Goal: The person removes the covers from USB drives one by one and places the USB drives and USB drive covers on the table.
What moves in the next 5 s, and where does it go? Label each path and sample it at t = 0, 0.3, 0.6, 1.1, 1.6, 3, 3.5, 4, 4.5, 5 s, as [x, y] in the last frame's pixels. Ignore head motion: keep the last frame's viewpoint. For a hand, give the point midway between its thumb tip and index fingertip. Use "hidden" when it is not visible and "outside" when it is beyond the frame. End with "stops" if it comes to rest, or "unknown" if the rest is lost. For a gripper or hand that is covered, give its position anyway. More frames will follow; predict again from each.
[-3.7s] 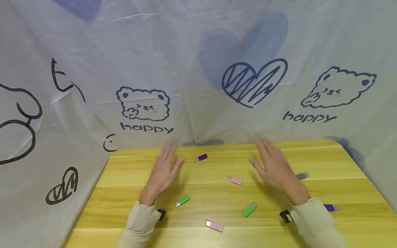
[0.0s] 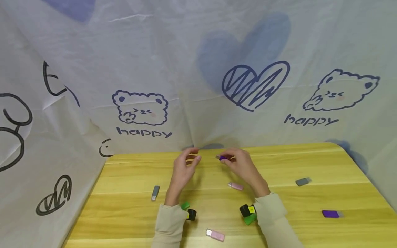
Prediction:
clear USB cover: [218, 156] [219, 156] [219, 156] [215, 158] hidden [204, 156] stops
left hand: [199, 152] [201, 153] [206, 153] [213, 154] [212, 155] [202, 152] [204, 154] [204, 154] stops
right hand: [217, 157] [219, 157] [219, 157] [216, 159] [216, 160] [217, 162] [220, 160] [227, 155] [224, 156] [224, 158]

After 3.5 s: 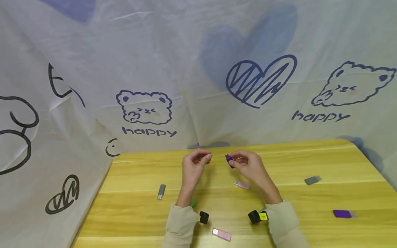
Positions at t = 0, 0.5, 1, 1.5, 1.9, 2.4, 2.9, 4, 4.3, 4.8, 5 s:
clear USB cover: [210, 156] [211, 156] [211, 157] [211, 157] [211, 159] hidden hidden hidden hidden hidden [222, 163]
left hand: [209, 152] [209, 153] [209, 156] [209, 156] [210, 157] [214, 160] [216, 160] [220, 159] [219, 156] [216, 156] [216, 157]
right hand: [226, 158] [232, 154] [229, 155] [230, 157] [231, 157] [235, 158] [243, 160] [251, 164] [251, 164] [245, 167] [243, 169]

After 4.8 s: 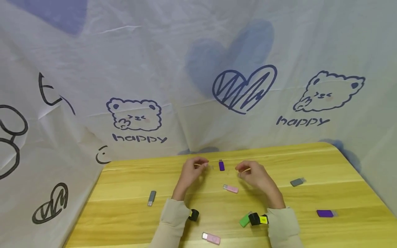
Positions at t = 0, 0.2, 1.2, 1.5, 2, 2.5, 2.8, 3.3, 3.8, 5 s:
pink USB drive: [232, 189] [232, 189] [230, 189] [230, 188] [229, 179] [225, 174] [223, 174] [222, 174] [221, 175] [220, 176]
clear USB cover: [225, 187] [225, 187] [225, 187] [225, 186] [224, 178] [220, 172] [219, 172] [217, 172] stops
left hand: [206, 161] [206, 162] [205, 165] [205, 165] [208, 167] [211, 166] stops
right hand: [234, 170] [232, 173] [227, 186] [228, 186] [225, 176] [221, 172] [219, 171] [218, 171] stops

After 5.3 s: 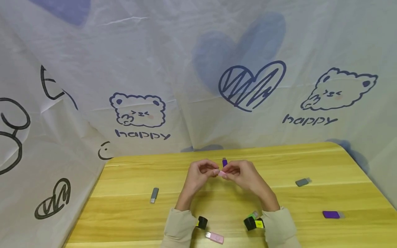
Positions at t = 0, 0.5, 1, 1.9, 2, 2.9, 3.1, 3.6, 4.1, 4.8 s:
pink USB drive: [223, 174] [227, 173] [221, 168] [206, 163] stops
clear USB cover: [218, 172] [204, 164] [195, 165] [191, 165] [191, 165] [190, 167] [192, 167] hidden hidden hidden
left hand: [216, 167] [202, 161] [193, 161] [190, 161] [189, 161] [189, 164] [191, 165] [197, 164] stops
right hand: [219, 171] [224, 171] [217, 165] [204, 158] [203, 158] [203, 159] [207, 162] [229, 170] [247, 168] [253, 168]

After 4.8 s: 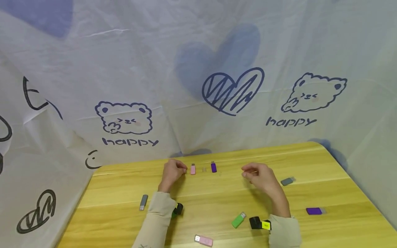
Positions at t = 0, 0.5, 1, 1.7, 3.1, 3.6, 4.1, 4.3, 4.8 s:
green USB drive: [238, 220] [238, 220] [238, 220] [238, 220] [229, 185] [219, 173] [212, 172] stops
clear USB cover: [243, 215] [243, 215] [243, 215] hidden [231, 193] [214, 176] [207, 173] stops
left hand: [186, 167] [184, 163] [193, 165] [197, 168] [205, 170] stops
right hand: [239, 170] [237, 169] [229, 171] [223, 205] [220, 181] [215, 168] [212, 168] stops

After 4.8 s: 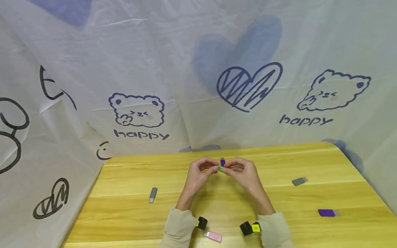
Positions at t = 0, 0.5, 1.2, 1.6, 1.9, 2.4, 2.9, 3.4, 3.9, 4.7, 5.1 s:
green USB drive: [221, 169] [220, 169] [219, 170] [221, 170] [225, 168] [240, 163] stops
clear USB cover: [217, 167] [217, 167] [215, 168] [206, 163] [200, 162] [201, 163] [203, 163] [204, 165] [207, 165] hidden hidden
left hand: [216, 164] [215, 164] [214, 164] [206, 160] [200, 158] [199, 159] [201, 160] [202, 162] [203, 163] [224, 156] [232, 160]
right hand: [221, 166] [218, 168] [217, 168] [219, 168] [222, 165] [236, 159] [238, 156] [238, 156] [239, 155] [250, 160] [274, 163]

